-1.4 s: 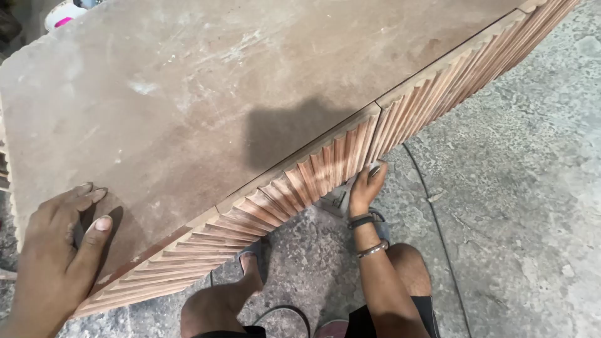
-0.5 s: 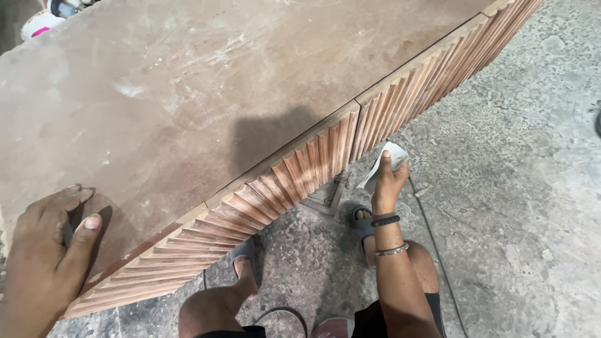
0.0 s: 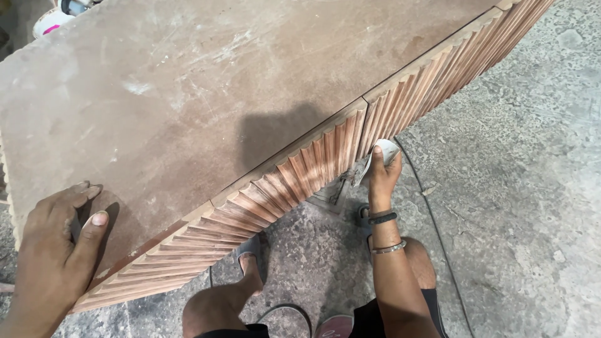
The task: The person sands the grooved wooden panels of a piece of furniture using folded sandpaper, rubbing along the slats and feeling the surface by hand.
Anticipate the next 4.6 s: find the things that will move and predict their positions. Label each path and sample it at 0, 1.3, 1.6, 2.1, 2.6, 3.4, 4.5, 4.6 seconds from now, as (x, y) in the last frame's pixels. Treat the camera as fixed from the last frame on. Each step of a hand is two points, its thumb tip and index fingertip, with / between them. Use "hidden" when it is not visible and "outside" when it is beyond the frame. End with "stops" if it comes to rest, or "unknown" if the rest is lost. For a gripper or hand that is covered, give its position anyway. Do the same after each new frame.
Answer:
left hand: (104, 213)/(91, 189) (98, 218)/(87, 200) (95, 217)/(85, 201) (97, 217)/(86, 199) (99, 216)/(88, 199) (100, 215)/(92, 196) stops
right hand: (378, 148)/(381, 146) (394, 150)/(393, 147) (386, 150)/(386, 149) (375, 152)/(376, 151) (369, 153)/(370, 154) (369, 151)/(373, 154) (372, 155)/(374, 153) (371, 157)/(375, 153)

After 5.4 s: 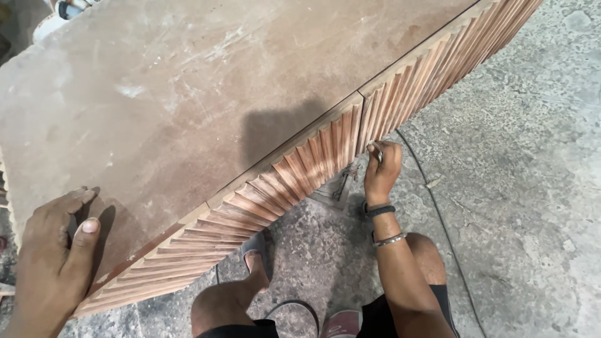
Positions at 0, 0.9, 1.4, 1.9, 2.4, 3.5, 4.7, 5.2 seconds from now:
folded white sandpaper: (377, 153) (374, 152) (383, 149) (375, 155) (365, 159) (363, 160) (368, 156) (372, 161)
left hand: (90, 221)/(83, 197) (92, 214)/(83, 196) (97, 215)/(90, 196) (91, 219)/(84, 197) (89, 217)/(80, 194) (85, 218)/(78, 196) (75, 214)/(70, 190) (63, 218)/(62, 191)
right hand: (372, 147)/(376, 147) (368, 145)/(373, 144) (374, 139)/(379, 139) (372, 148)/(378, 149) (360, 149)/(366, 149) (361, 157)/(365, 154) (360, 148)/(368, 151) (367, 156)/(373, 157)

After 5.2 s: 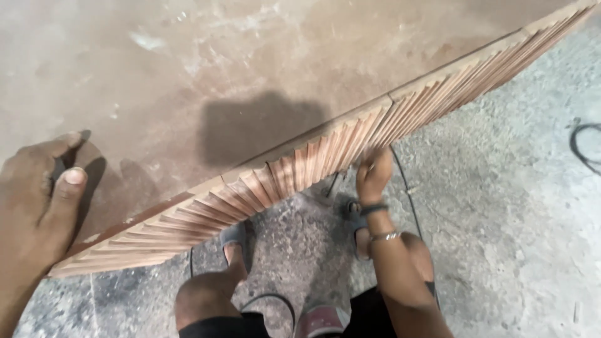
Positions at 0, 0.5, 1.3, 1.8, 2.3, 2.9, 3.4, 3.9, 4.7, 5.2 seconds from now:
folded white sandpaper: (368, 160) (412, 117) (408, 118) (376, 175) (360, 146) (360, 160) (401, 108) (353, 181) (351, 213) (353, 204)
wooden cabinet with grooved panels: (296, 94) (303, 82) (305, 76) (298, 77) (298, 69) (298, 69) (298, 69) (298, 69) (306, 72) (314, 64)
left hand: (79, 168)/(72, 141) (79, 168)/(66, 137) (38, 132)/(19, 114) (25, 117)/(12, 108) unknown
right hand: (364, 155)/(369, 156) (406, 116)/(413, 114) (400, 112)/(408, 119) (373, 167)/(380, 167) (357, 137)/(364, 142) (358, 151)/(362, 151) (393, 102)/(401, 104) (351, 181)/(358, 178) (348, 200)/(350, 193) (352, 192)/(352, 186)

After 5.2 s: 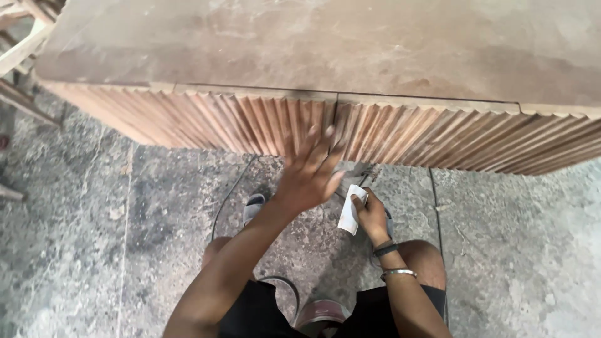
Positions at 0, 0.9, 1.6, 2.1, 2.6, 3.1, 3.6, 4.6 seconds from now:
folded white sandpaper: (352, 208) (356, 205) (353, 206) (348, 204) (296, 154) (309, 81) (307, 100) (298, 111)
wooden cabinet with grooved panels: (333, 64) (327, 64) (346, 73) (362, 50) (336, 42) (327, 36) (323, 40) (318, 27)
left hand: (341, 173)/(340, 146) (248, 136)/(207, 120) (224, 125)/(186, 112) (357, 240)/(345, 206) (304, 174)/(300, 157) (307, 109)/(304, 86) (311, 114)/(306, 100) (306, 121)/(299, 107)
right hand: (353, 196)/(356, 192) (358, 192)/(363, 186) (353, 193)/(356, 189) (355, 204)/(352, 196) (438, 165)/(447, 128) (429, 140)/(419, 83) (429, 137)/(419, 83) (414, 131)/(402, 76)

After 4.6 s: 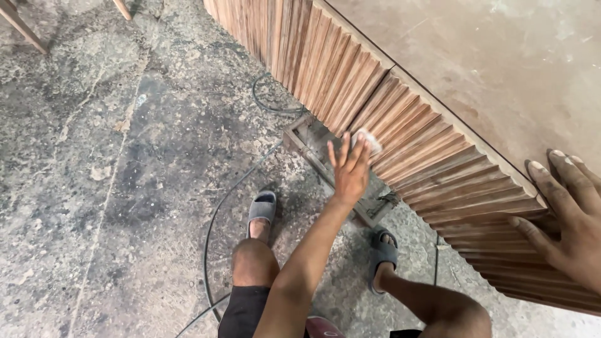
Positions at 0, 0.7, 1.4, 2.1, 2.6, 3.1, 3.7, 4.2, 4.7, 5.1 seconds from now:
folded white sandpaper: (366, 144) (377, 129) (372, 130) (357, 137) (367, 138) (357, 161) (363, 139) (369, 127) (355, 153) (357, 154)
left hand: (370, 156)/(371, 141) (385, 159)/(378, 132) (380, 151)/(377, 128) (358, 160)/(362, 140) (360, 163)/(368, 141) (355, 180)/(361, 162) (359, 149)/(356, 143) (365, 137)/(356, 140) (353, 155)/(347, 154) (355, 154)/(348, 152)
right hand: (517, 217)/(535, 162) (519, 215)/(537, 160) (511, 211)/(532, 157) (510, 209)/(531, 153) (521, 213)/(547, 160) unknown

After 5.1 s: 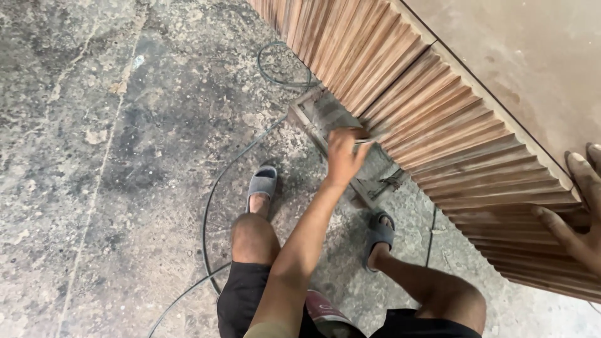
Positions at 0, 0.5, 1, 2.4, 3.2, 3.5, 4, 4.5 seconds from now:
folded white sandpaper: (370, 140) (383, 129) (405, 101) (432, 90) (403, 103) (411, 97) (436, 85) (336, 146)
left hand: (368, 140)/(361, 137) (386, 130)/(374, 131) (398, 110)/(386, 109) (421, 103)/(403, 104) (403, 111)/(387, 102) (411, 110)/(391, 98) (422, 102)/(406, 93) (343, 150)/(334, 151)
right hand: (539, 205)/(578, 155) (531, 211)/(564, 159) (529, 208)/(561, 156) (524, 201)/(556, 149) (518, 203)/(547, 151) stops

